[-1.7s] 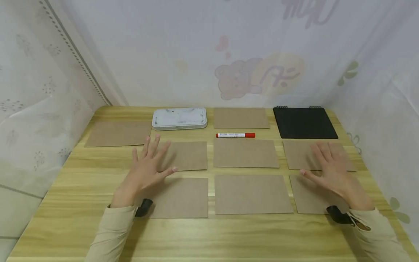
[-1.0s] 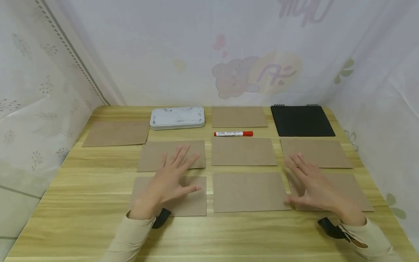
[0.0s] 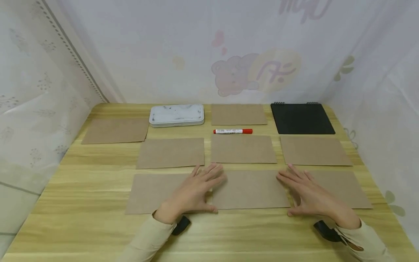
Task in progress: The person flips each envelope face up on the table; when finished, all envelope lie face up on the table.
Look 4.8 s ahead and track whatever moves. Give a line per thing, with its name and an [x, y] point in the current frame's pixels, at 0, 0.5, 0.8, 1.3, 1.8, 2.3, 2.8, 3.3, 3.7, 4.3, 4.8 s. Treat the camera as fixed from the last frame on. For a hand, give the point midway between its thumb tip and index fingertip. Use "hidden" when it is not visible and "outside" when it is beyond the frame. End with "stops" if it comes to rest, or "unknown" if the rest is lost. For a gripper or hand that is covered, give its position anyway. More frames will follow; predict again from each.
brown paper envelope: [249, 188] [251, 189] [252, 189] [249, 186] [251, 184] [250, 181] [248, 185] [250, 182] [253, 179] [255, 175] [255, 174]
left hand: [218, 195] [217, 196] [218, 197] [218, 199] [216, 197] [216, 195] [221, 202] [217, 196] [212, 190] [218, 174] [217, 173]
right hand: [279, 195] [279, 195] [279, 195] [278, 193] [283, 189] [290, 183] [284, 178] [288, 176] [284, 174] stops

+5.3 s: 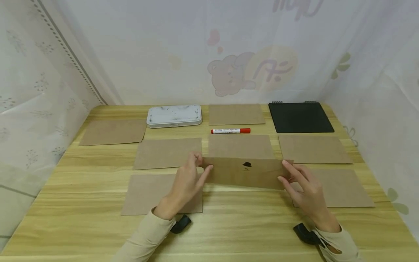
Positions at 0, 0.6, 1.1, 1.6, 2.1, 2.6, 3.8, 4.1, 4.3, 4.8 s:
brown paper envelope: [247, 173] [249, 172] [249, 183] [246, 191] [247, 188] stops
left hand: [204, 165] [210, 169] [213, 180] [216, 183] [217, 186] [219, 190] [217, 170] [213, 157] [212, 152] [214, 152]
right hand: [279, 173] [282, 172] [275, 178] [267, 189] [268, 186] [267, 188] [278, 177] [274, 164] [268, 157] [267, 154]

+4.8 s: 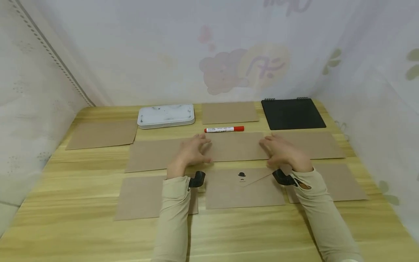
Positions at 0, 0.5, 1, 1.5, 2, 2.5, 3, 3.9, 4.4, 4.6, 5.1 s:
brown paper envelope: [236, 146] [236, 145] [235, 145] [236, 143] [237, 142] [237, 139] [238, 141] [235, 136] [235, 134] stops
left hand: [208, 151] [210, 151] [212, 153] [212, 153] [212, 152] [210, 149] [209, 146] [203, 138] [202, 136] stops
right hand: [261, 152] [260, 151] [260, 151] [260, 152] [260, 152] [262, 150] [264, 142] [266, 127] [261, 125] stops

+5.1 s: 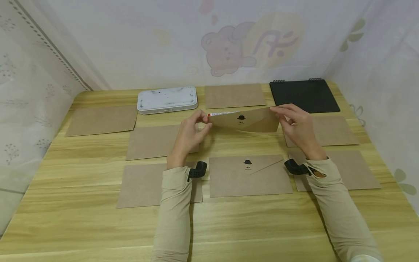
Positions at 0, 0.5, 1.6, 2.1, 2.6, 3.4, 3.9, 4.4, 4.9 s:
brown paper envelope: [243, 121] [243, 119] [243, 124] [242, 125] [243, 130] [242, 135] stops
left hand: [204, 123] [204, 117] [206, 119] [207, 121] [211, 124] [211, 131] stops
right hand: [273, 111] [275, 110] [273, 114] [269, 117] [267, 122] [262, 130] stops

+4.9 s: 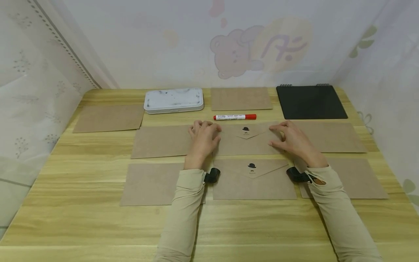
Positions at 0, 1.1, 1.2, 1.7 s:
left hand: [216, 135] [195, 131] [189, 126] [203, 104]
right hand: [267, 135] [274, 126] [277, 126] [274, 109]

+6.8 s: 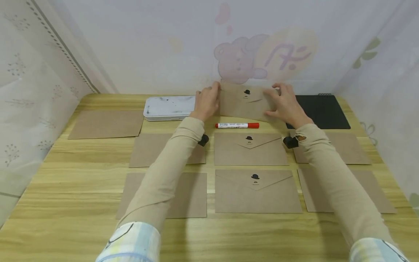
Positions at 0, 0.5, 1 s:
left hand: [214, 92] [214, 101] [214, 106]

